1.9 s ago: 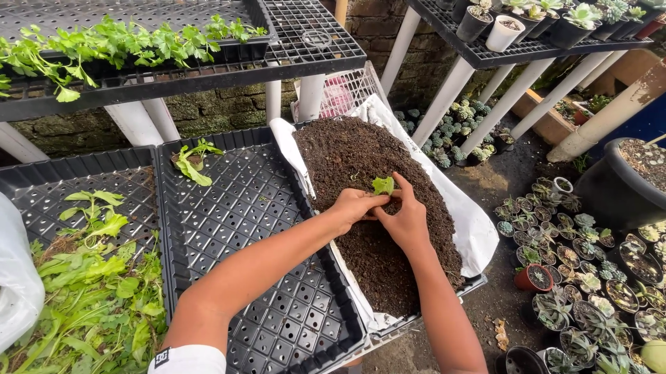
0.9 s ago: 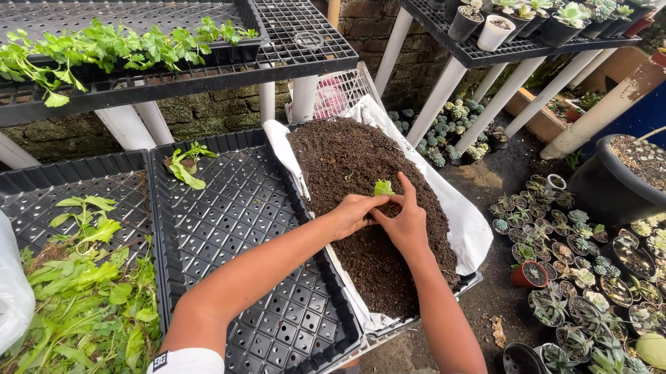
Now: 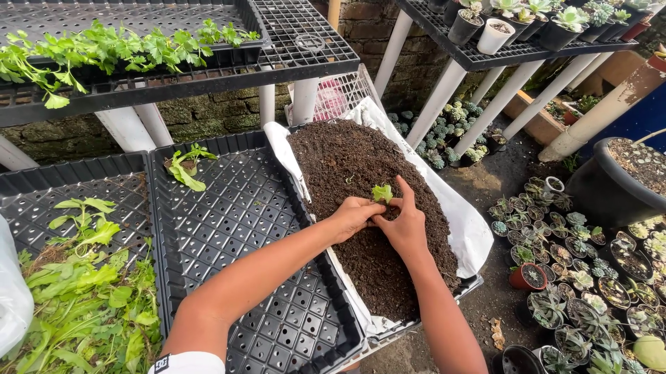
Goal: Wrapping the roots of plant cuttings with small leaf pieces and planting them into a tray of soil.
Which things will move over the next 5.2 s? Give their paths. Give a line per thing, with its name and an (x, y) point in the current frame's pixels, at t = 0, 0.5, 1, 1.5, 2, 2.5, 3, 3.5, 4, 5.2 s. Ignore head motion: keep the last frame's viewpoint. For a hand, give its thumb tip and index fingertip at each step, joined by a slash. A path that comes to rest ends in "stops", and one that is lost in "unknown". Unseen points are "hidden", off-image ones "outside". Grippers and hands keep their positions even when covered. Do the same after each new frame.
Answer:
small light-green seedling in leaf wrap: (383, 197) (383, 197) (385, 197) (407, 197) (405, 201) (398, 198) (393, 195) (400, 197) (368, 196) (210, 156)
left hand: (386, 208)/(385, 211) (387, 210)/(384, 211) (383, 206)/(384, 210) (385, 188)/(390, 189) (387, 202)/(387, 194) (398, 197)/(389, 195) (379, 176)/(370, 170) (355, 179)/(346, 169) (177, 186)/(179, 170) (198, 186)/(187, 172)
right hand: (375, 214)/(401, 177) (374, 214)/(400, 177) (379, 220)/(400, 180) (394, 205)/(430, 174) (393, 210)/(427, 176) (394, 214)/(423, 175) (395, 209)/(409, 185) (390, 205)/(405, 194) (365, 208)/(381, 187) (204, 167)/(223, 135)

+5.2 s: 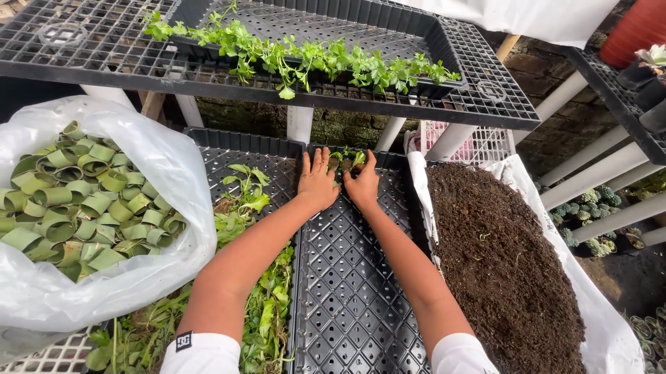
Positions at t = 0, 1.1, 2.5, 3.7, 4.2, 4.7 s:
rolled green leaf ring: hidden hidden hidden hidden (450, 270) (489, 275)
left hand: (338, 187)/(330, 171) (327, 187)/(331, 172) (97, 218)/(100, 178) (194, 190)/(190, 190) (452, 275)/(450, 273) (495, 282)/(506, 257)
right hand: (346, 172)/(372, 149) (349, 173)/(368, 132) (489, 285)/(488, 273) (494, 321)/(515, 292) (487, 337)/(510, 303) (516, 327)/(510, 300)

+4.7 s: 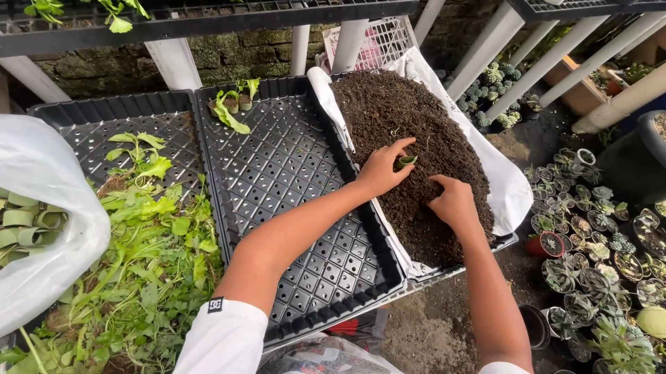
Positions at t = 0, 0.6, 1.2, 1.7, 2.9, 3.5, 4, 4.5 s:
left hand: (411, 166)/(414, 141) (414, 175)/(412, 137) (413, 171)/(412, 143) (396, 177)/(409, 154) (404, 167)/(415, 144) (406, 168)/(416, 144) (411, 171)/(416, 140) (410, 172)/(415, 138)
right hand: (437, 199)/(429, 179) (438, 146)/(432, 136) (444, 132)/(431, 143) (431, 151)/(429, 139) (431, 155)/(428, 152) (421, 175)/(421, 158) (435, 155)/(434, 142) (429, 155)/(420, 142)

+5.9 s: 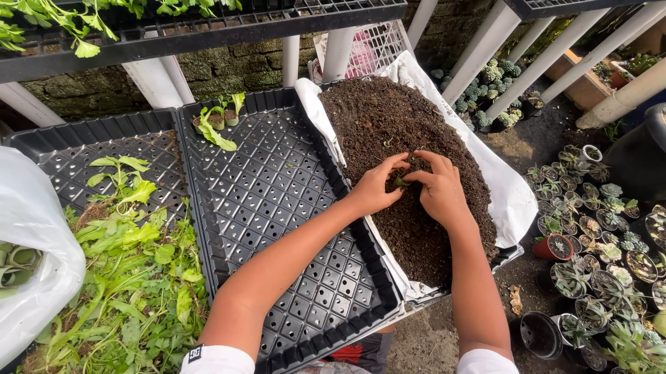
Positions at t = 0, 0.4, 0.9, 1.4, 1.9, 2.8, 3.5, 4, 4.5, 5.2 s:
broad-leaved plant cutting: (118, 171) (118, 171) (118, 171) (118, 171) (118, 171) (118, 171) (138, 166) (126, 143) (201, 112) (420, 148)
left hand: (400, 189)/(407, 153) (401, 189)/(408, 153) (402, 190)/(408, 152) (402, 189)/(409, 153) (398, 190)/(417, 170) (138, 212)/(150, 217) (130, 177)/(111, 148) (124, 147)/(100, 149) (206, 116)/(200, 104) (413, 147)/(415, 143)
right hand: (430, 177)/(406, 182) (430, 175)/(408, 180) (429, 178)/(408, 182) (430, 179)/(408, 182) (443, 174)/(423, 169) (420, 182)/(410, 168) (422, 179)/(413, 165) (423, 178)/(414, 166) (423, 178)/(413, 165) (423, 182)/(412, 170)

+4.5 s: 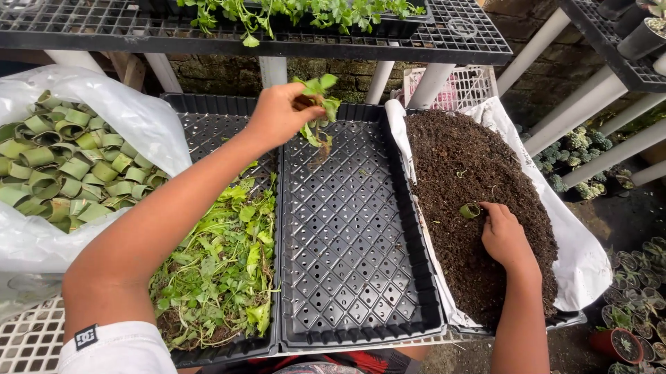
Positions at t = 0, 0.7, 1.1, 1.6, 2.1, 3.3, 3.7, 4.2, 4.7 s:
broad-leaved plant cutting: (317, 109) (500, 186) (496, 190) (492, 186) (461, 175) (495, 173) (492, 176) stops
left hand: (321, 113)/(319, 103) (491, 184)/(494, 181) (487, 188)/(490, 188) (480, 184)/(485, 184) (460, 198)/(456, 175) (486, 194)/(493, 164) (477, 198)/(491, 170) (473, 200)/(491, 178) (473, 201)/(489, 176)
right hand: (490, 218)/(481, 204) (488, 224)/(479, 210) (491, 218)/(482, 206) (481, 212)/(483, 201) (473, 219)/(485, 187) (474, 219)/(486, 205) (482, 230)/(483, 214) (490, 209)/(487, 197) (484, 219)/(471, 213)

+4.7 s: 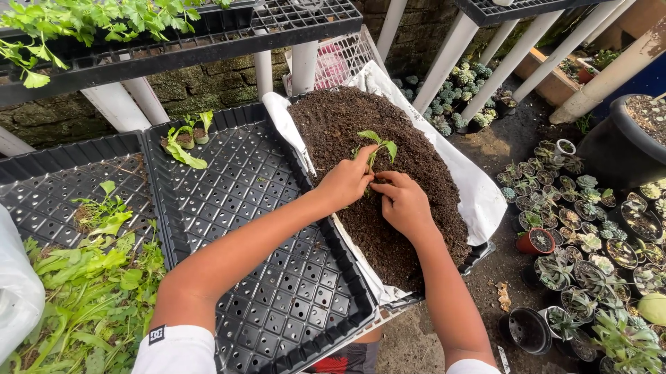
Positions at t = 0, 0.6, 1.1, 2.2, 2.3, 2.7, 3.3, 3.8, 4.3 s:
broad-leaved plant cutting: (376, 152) (371, 158) (365, 158) (359, 159) (361, 157) (366, 160) (360, 159) stops
left hand: (369, 178)/(375, 149) (369, 182)/(370, 152) (374, 198)/(366, 149) (373, 189)/(368, 146) (373, 193)/(366, 145) (378, 212)/(376, 188) (371, 195)/(368, 176) (365, 183)/(366, 173) (373, 195)/(375, 173)
right hand: (386, 191)/(373, 188) (380, 207)/(384, 186) (389, 183)/(389, 171) (378, 180)/(377, 175) (379, 180)/(378, 176) (381, 181)/(379, 177) (378, 180)/(376, 176) (373, 209)/(380, 184) (386, 201)/(383, 187)

